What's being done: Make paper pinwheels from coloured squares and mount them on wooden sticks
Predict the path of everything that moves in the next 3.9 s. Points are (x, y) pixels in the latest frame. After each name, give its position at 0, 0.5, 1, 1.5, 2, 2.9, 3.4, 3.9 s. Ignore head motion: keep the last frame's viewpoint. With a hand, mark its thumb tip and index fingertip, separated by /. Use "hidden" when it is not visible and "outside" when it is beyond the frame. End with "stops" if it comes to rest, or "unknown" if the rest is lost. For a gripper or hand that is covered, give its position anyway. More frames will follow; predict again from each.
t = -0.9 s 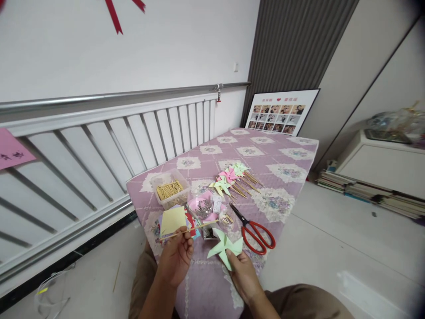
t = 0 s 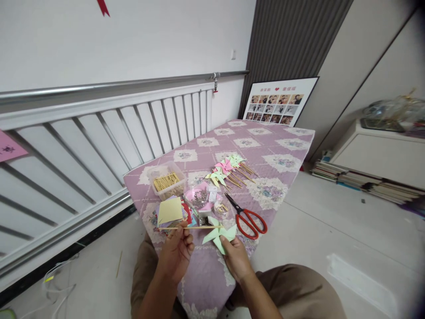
light green paper pinwheel: (220, 233) (219, 234) (218, 234) (210, 244) (204, 250) (177, 250) (175, 252) (175, 258)
wooden stick: (188, 228) (201, 241) (212, 252) (212, 252) (212, 252) (203, 239) (204, 246) (193, 254)
right hand: (220, 236)/(218, 232) (220, 236)/(218, 232) (219, 237)/(217, 232) (208, 245)/(206, 243) (201, 251)/(200, 249) (205, 241)/(205, 243) (204, 247)/(205, 253) (196, 256)/(197, 263)

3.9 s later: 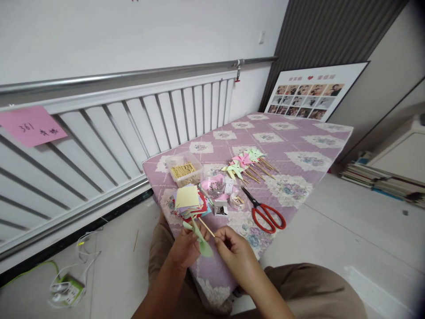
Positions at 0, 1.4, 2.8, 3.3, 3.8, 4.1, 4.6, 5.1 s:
light green paper pinwheel: (198, 237) (192, 240) (191, 242) (190, 242) (191, 241) (190, 241) (188, 236) (185, 236)
wooden stick: (215, 237) (208, 244) (208, 246) (207, 247) (207, 246) (210, 245) (230, 250) (242, 241)
left hand: (197, 233)/(195, 236) (193, 233)/(191, 237) (193, 231)/(189, 241) (192, 231)/(189, 240) (194, 234)/(190, 240) (193, 234)/(190, 239) (187, 232)/(186, 232) (185, 233)/(184, 232)
right hand: (217, 239)/(218, 245) (212, 246)/(213, 255) (210, 247)/(211, 255) (210, 248)/(211, 257) (210, 249)/(212, 257) (212, 247)/(214, 254) (223, 231)/(224, 234) (241, 218)/(243, 220)

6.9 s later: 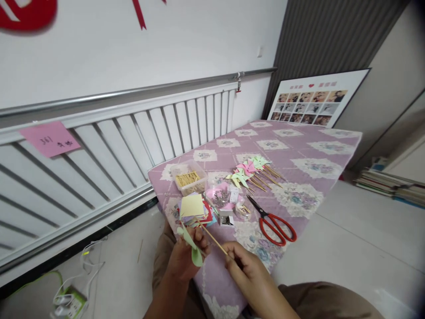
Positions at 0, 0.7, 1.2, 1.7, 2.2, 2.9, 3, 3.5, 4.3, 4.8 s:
light green paper pinwheel: (191, 245) (182, 243) (189, 250) stops
wooden stick: (222, 249) (219, 252) (216, 254) (215, 258) (214, 261) stops
left hand: (189, 238)/(191, 241) (180, 234)/(184, 237) (189, 241)/(190, 245) (190, 241)/(192, 248) (191, 246)/(192, 247) (189, 243)/(191, 247) (190, 241)/(191, 247) (189, 240)/(191, 247) (190, 245)/(191, 248) (190, 244)/(191, 247)
right hand: (225, 255)/(223, 262) (225, 258)/(226, 270) (217, 254)/(214, 264) (215, 256)/(212, 269) (215, 260)/(214, 273) (213, 259)/(214, 273) (213, 259)/(213, 273) (210, 259)/(214, 275) (211, 259)/(210, 271) (211, 261)/(215, 274)

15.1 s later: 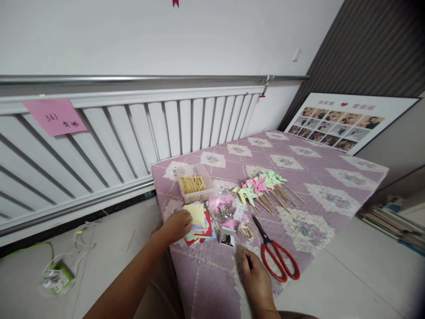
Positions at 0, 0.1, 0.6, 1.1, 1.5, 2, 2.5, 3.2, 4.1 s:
yellow paper square: (194, 215) (194, 215) (194, 207) (210, 225) (188, 209) (159, 222) (145, 235) (155, 237) (230, 264)
right hand: (243, 255)/(240, 251) (243, 255)/(240, 251) (242, 255)/(240, 252) (243, 256)/(241, 251) (244, 259)/(241, 254) (212, 241)/(214, 237) (207, 226)/(208, 232) (211, 222)/(211, 217) (248, 250)/(245, 253)

